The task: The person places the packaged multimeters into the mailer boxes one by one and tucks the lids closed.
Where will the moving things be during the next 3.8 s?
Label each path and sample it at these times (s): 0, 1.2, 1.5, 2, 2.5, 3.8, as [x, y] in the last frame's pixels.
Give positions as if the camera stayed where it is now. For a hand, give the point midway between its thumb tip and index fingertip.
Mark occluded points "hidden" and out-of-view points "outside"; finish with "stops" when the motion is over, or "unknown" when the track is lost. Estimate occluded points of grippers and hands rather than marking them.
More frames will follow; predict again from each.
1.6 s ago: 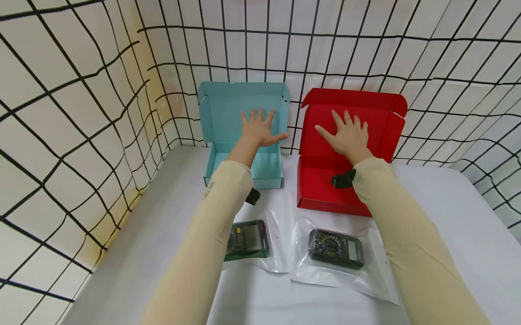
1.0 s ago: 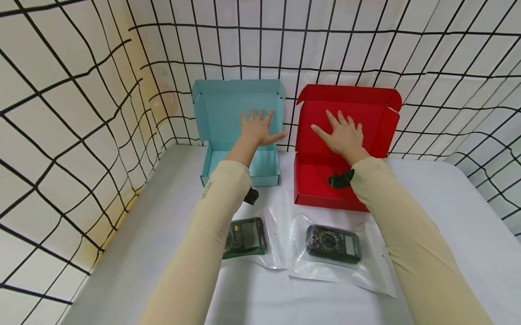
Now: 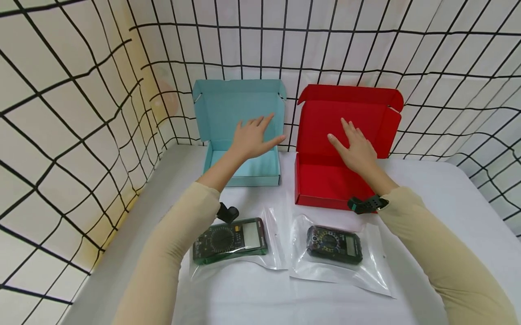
left hand: [283, 126] [271, 162] [270, 165] [280, 185] [289, 196] [331, 214]

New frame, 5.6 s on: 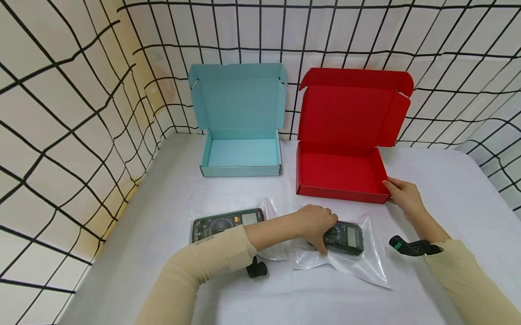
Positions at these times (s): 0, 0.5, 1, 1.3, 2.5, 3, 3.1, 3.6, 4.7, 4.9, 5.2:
small black multimeter in a plastic bag: [336, 237] [335, 237] [336, 236] [335, 236] [336, 221] [337, 203] [337, 200] [337, 193] [336, 161] stops
left hand: [333, 239] [332, 237] [334, 236] [333, 236] [335, 221] [337, 204] [337, 202] [337, 195] [336, 163] stops

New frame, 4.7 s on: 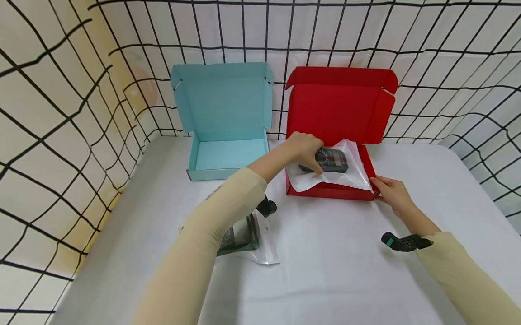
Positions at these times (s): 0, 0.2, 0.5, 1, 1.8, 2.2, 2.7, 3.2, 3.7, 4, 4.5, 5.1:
left hand: [325, 162] [323, 160] [326, 162] [330, 164] [338, 167] [337, 166] [324, 134] [304, 115] [298, 116] [297, 117] stops
right hand: [375, 176] [374, 175] [374, 175] [375, 175] [375, 175] [376, 175] [375, 175] [377, 170] [395, 133] [400, 119] [391, 112] [392, 117]

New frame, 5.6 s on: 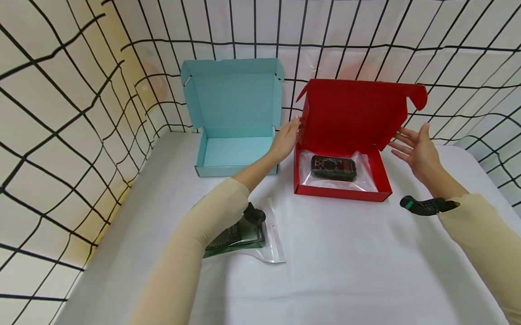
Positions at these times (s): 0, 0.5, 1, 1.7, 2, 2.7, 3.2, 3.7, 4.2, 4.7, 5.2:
red mailer box: [349, 143] [350, 150] [350, 152] [347, 166] [346, 168] [343, 172] stops
left hand: [303, 117] [301, 119] [301, 121] [303, 133] [308, 147] [307, 166] [303, 172] [304, 179] [303, 188] [307, 195] [307, 195]
right hand: [412, 124] [419, 131] [416, 132] [416, 143] [408, 154] [395, 177] [392, 182] [391, 183] [393, 192] stops

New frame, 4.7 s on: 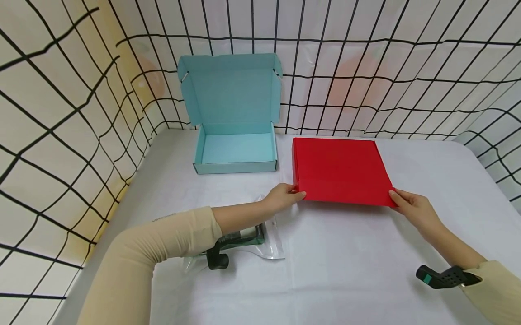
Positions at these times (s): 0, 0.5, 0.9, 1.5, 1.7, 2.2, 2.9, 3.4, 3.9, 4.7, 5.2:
left hand: [306, 192] [307, 192] [306, 193] [301, 190] [299, 191] [304, 166] [306, 167] [307, 166] stops
right hand: [392, 190] [392, 191] [391, 191] [391, 193] [391, 194] [384, 183] [382, 187] [383, 190] [383, 190] [382, 190] [380, 164]

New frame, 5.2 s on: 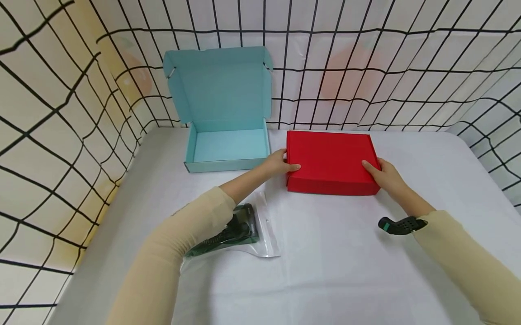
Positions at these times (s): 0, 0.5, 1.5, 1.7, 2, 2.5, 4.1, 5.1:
left hand: [298, 159] [303, 160] [299, 174] [299, 175] [299, 174] [299, 174] [295, 175] [273, 162]
right hand: [373, 158] [371, 159] [372, 160] [372, 160] [372, 160] [372, 160] [374, 159] [319, 138]

